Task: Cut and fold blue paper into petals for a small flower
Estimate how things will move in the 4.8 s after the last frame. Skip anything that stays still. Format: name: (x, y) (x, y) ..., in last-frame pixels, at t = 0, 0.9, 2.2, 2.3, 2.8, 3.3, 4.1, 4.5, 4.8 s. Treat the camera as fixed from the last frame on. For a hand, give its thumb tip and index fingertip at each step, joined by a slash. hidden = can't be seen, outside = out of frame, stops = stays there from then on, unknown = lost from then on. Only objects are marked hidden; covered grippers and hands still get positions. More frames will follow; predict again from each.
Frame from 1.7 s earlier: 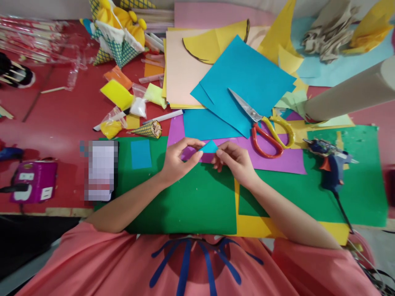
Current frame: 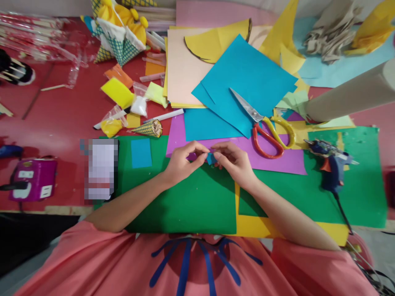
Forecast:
left hand: (207, 154)/(207, 153) (209, 160)/(212, 161) (207, 160)/(212, 159) (207, 156)/(208, 155) (209, 151)/(204, 152) (206, 156)/(208, 157) (209, 157)/(213, 157) (212, 159)/(212, 155) (209, 156)/(212, 151)
right hand: (213, 155)/(210, 151) (209, 161)/(213, 165) (210, 158)/(211, 166) (209, 159)/(210, 162) (211, 166)/(208, 162) (212, 161)/(212, 162) (214, 158)/(219, 160) (213, 157)/(216, 157) (212, 156)/(217, 154)

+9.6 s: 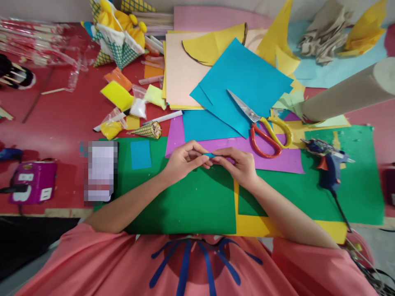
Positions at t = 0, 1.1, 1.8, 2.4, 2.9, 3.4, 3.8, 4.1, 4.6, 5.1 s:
left hand: (211, 158)/(205, 156) (209, 161)/(206, 157) (209, 159)/(204, 156) (208, 156)/(206, 148) (210, 160)/(208, 145) (207, 157)/(209, 150) (209, 159)/(211, 144) (208, 155)/(208, 147) stops
right hand: (214, 159)/(211, 154) (210, 161)/(207, 156) (210, 159)/(208, 152) (214, 155)/(215, 145) (217, 149)/(218, 147) (219, 147)/(216, 147) (218, 148)/(216, 147) (219, 148)/(215, 145) (219, 148)/(218, 149) (218, 149)/(216, 149)

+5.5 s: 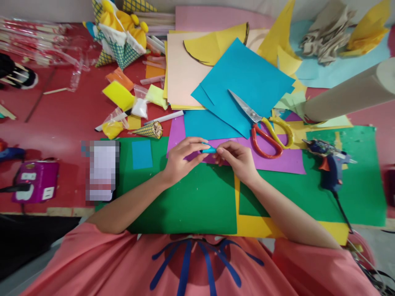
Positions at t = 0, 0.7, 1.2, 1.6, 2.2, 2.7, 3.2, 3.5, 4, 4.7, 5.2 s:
small folded blue paper piece: (209, 150) (209, 148) (210, 149) (212, 157) (212, 159) (214, 152) (213, 153) (214, 153) (209, 152) stops
left hand: (206, 155)/(210, 148) (209, 157)/(207, 136) (209, 156)/(207, 145) (209, 159)/(206, 157) (210, 161)/(208, 160) (206, 157)/(207, 155) (206, 159)/(203, 139) (208, 159)/(213, 145) (206, 155)/(211, 145) (207, 156)/(212, 148) (207, 156)/(209, 148)
right hand: (217, 149)/(216, 153) (219, 151)/(217, 150) (219, 151)/(218, 150) (214, 159)/(209, 144) (214, 160)/(215, 156) (214, 158)/(214, 144) (216, 157)/(216, 153) (216, 158)/(217, 154) (211, 164)/(214, 153) (217, 156)/(218, 157) (212, 159)/(213, 157)

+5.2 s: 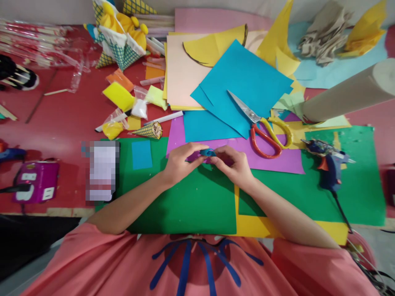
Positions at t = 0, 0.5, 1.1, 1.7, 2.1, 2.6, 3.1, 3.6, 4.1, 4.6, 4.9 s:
small folded blue paper piece: (208, 154) (208, 155) (209, 150) (210, 150) (215, 151) (215, 148) (210, 152) stops
left hand: (206, 156)/(209, 148) (209, 159)/(207, 151) (208, 154)/(210, 144) (207, 155)/(213, 145) (206, 158)/(218, 150) (206, 159)/(216, 155) (204, 156)/(205, 146) (208, 158)/(207, 157) (208, 158)/(207, 153) (208, 159)/(214, 146) (208, 160)/(216, 145)
right hand: (211, 159)/(212, 157) (214, 160)/(213, 161) (214, 158)/(219, 149) (212, 157)/(212, 157) (214, 154)/(216, 157) (220, 148)/(216, 152) (215, 155)/(212, 150) (215, 157)/(212, 157) (216, 157)/(212, 159) (219, 156)/(214, 157) (219, 156)/(215, 157)

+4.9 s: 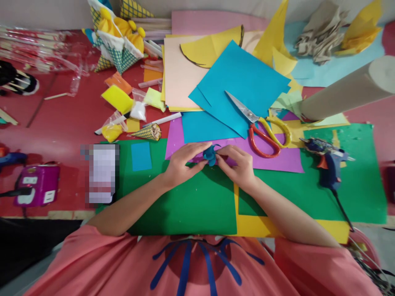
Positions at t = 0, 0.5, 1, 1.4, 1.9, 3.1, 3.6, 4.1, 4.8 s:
left hand: (207, 160)/(214, 145) (199, 156)/(202, 140) (205, 158)/(205, 155) (204, 159)/(209, 158) (205, 161)/(212, 159) (207, 161)/(209, 160) (209, 161)/(208, 161) (206, 161)/(209, 150) (205, 158)/(206, 146)
right hand: (217, 156)/(213, 157) (217, 157)/(213, 159) (217, 159)/(213, 159) (216, 159)/(213, 161) (218, 157)/(216, 160) (218, 156)/(215, 158) (217, 159)/(213, 160) (215, 158)/(211, 155) (216, 155)/(221, 152)

